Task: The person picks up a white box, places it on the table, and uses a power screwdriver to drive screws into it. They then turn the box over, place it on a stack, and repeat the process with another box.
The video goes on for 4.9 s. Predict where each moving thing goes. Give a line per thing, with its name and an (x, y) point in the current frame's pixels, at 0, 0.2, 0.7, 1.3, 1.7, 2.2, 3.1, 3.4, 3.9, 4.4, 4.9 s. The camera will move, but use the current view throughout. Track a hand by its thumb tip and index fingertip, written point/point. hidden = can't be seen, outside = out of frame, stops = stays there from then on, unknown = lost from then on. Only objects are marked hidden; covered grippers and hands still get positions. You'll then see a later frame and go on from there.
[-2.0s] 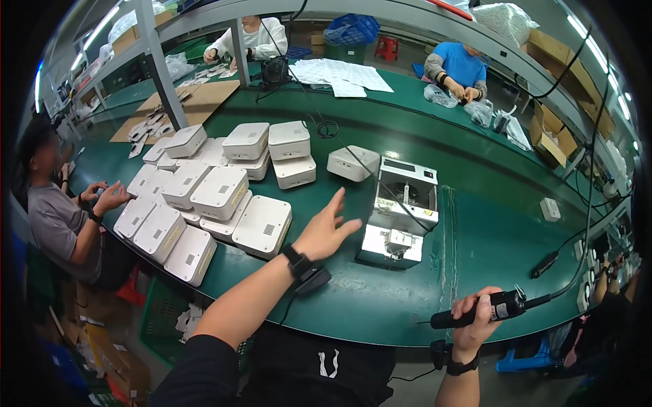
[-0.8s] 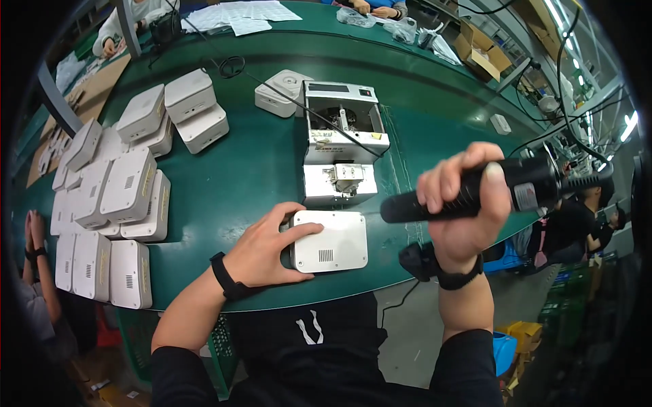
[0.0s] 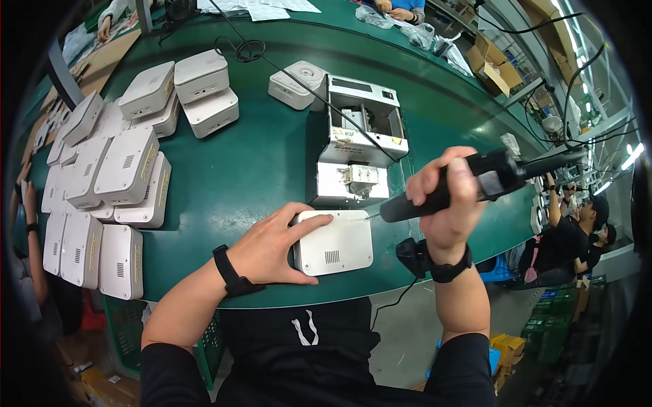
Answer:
black power screwdriver: (453, 186) (453, 189) (491, 217) (471, 247) (489, 205) (457, 160) (430, 172) (463, 159) (441, 169) (429, 188) (460, 158)
white plastic box: (334, 242) (334, 242) (333, 244) (333, 244) (331, 240) (330, 242) (332, 241) (353, 241) (357, 239) (359, 240) (333, 241)
left hand: (314, 280)/(332, 218) (316, 281)/(332, 219) (284, 203)/(290, 168) (292, 146)/(292, 127) (312, 285)/(331, 230) (307, 280)/(331, 227) (311, 278)/(334, 227) (332, 275)/(355, 227) (337, 274)/(363, 226) (337, 273)/(361, 228) (311, 276)/(337, 228)
right hand: (462, 160)/(448, 161) (454, 166)/(442, 168) (499, 202)/(490, 197) (474, 231)/(472, 229) (482, 181)/(479, 173) (450, 131)/(439, 132) (426, 149)/(416, 147) (464, 131)/(450, 125) (441, 145)/(421, 138) (412, 169)/(404, 164) (463, 127)/(448, 124)

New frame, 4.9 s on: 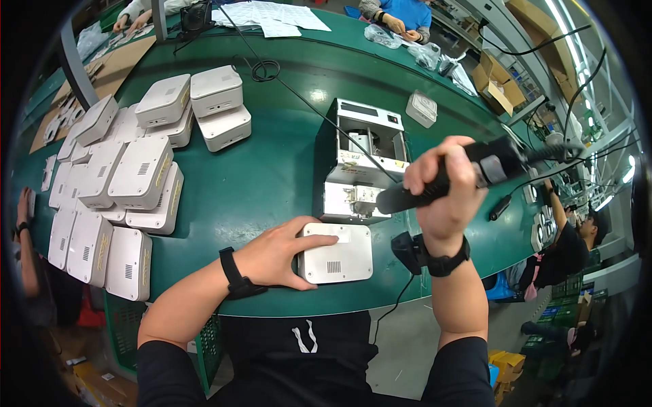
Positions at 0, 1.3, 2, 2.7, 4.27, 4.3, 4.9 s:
black power screwdriver: (453, 178) (451, 233) (445, 213) (426, 265) (371, 271) (372, 273) (463, 255)
white plastic box: (335, 253) (355, 254) (331, 251) (331, 250) (330, 250) (331, 251) (255, 227)
left hand: (313, 286)/(340, 242) (302, 283)/(324, 239) (314, 281)/(336, 237) (315, 280)/(337, 237) (318, 278)/(336, 233) (318, 279)/(336, 233) (222, 209)/(251, 216)
right hand: (457, 150)/(444, 147) (415, 233)/(420, 219) (453, 183)/(435, 179) (432, 264)/(420, 246) (363, 276)/(366, 245) (367, 276)/(367, 245) (474, 237)/(467, 235)

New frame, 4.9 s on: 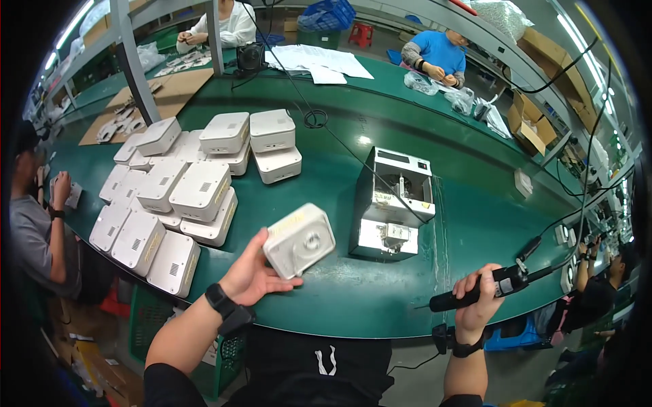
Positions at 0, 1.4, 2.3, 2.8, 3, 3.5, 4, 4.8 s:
black power screwdriver: (479, 290) (481, 297) (479, 298) (473, 280) (474, 286) (475, 295) (479, 297) (476, 214)
white plastic box: (300, 240) (456, 155) stops
white plastic box: (272, 129) (272, 129) (322, 125) (263, 140) (253, 147) (259, 142) stops
white plastic box: (173, 263) (173, 263) (173, 263) (173, 263) (173, 263) (173, 263) (194, 274) (359, 291)
left hand: (269, 234)/(293, 245) (208, 277)/(195, 256) (330, 119)/(299, 113) (255, 135)/(256, 142) (247, 145)/(248, 155) (269, 216)/(250, 208) (204, 308)/(196, 281) (338, 321)/(359, 274)
right hand: (490, 273)/(484, 272) (500, 280)/(490, 280) (485, 287)/(480, 281) (483, 264)/(476, 265) (486, 269)/(477, 271) (489, 280)/(481, 278) (496, 281)/(487, 280) (479, 186)/(469, 187)

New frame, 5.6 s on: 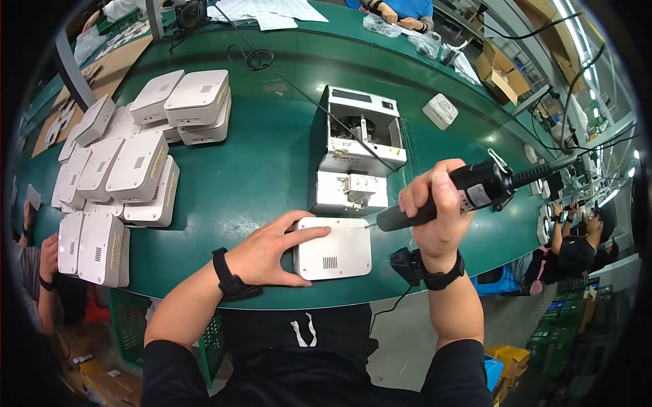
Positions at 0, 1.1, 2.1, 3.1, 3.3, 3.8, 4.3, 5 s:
black power screwdriver: (446, 196) (437, 186) (438, 172) (373, 189) (361, 186) (446, 165) (461, 227) (446, 249)
right hand: (440, 174)/(435, 178) (441, 151)/(424, 156) (442, 140)/(430, 144) (357, 167)/(353, 163) (338, 169)/(343, 168) (442, 130)/(430, 131) (477, 201)/(456, 196) (454, 234)/(443, 226)

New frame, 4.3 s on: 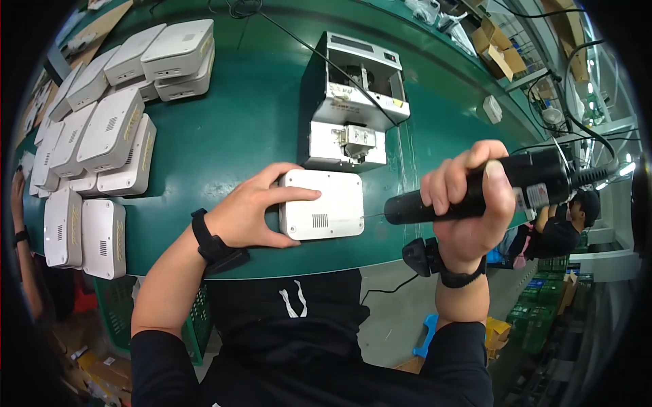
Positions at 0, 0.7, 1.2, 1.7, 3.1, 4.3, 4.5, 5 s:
black power screwdriver: (477, 190) (457, 213) (460, 115) (445, 226) (421, 231) (470, 211) (448, 213) (462, 225)
white plastic box: (322, 205) (322, 200) (321, 206) (314, 204) (311, 202) (238, 191) (253, 96) (343, 6)
left hand: (294, 240)/(319, 198) (295, 239)/(320, 197) (299, 243)/(322, 199) (299, 241)/(321, 197) (302, 240)/(320, 195) (214, 184)/(240, 186) (219, 111)/(245, 119) (148, 233)/(121, 203)
right hand: (494, 163)/(471, 156) (467, 197)/(453, 188) (471, 86)/(453, 87) (465, 219)/(443, 199) (445, 248)/(414, 199) (474, 194)/(469, 192) (446, 195)/(448, 192) (467, 211)/(464, 207)

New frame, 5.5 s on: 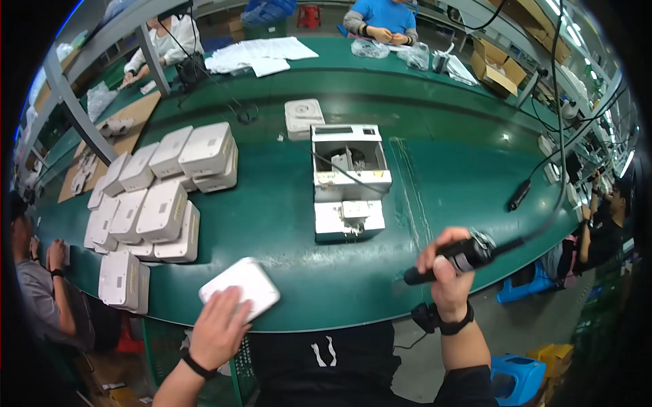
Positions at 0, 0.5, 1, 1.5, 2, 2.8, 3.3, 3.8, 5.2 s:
black power screwdriver: (450, 259) (431, 183) (427, 204) (423, 207) (419, 177) (384, 206) (415, 180) (353, 200) (417, 190)
white plastic box: (239, 291) (338, 276) (333, 272) (333, 273) (335, 274) (333, 274) (335, 275) (337, 269) (330, 268)
left hand: (243, 327)/(245, 300) (321, 309)/(337, 265) (316, 305)/(329, 262) (317, 306)/(329, 263) (318, 306)/(331, 262) (319, 305)/(332, 262) (320, 306)/(336, 264) (319, 300)/(340, 260) (314, 298)/(332, 259)
right hand: (437, 252)/(445, 241) (430, 151)/(419, 152) (427, 173)/(416, 177) (416, 188)/(412, 191) (419, 145)/(406, 148) (376, 187)/(369, 187) (421, 146)/(406, 150) (339, 179)/(328, 180) (418, 149)/(405, 156)

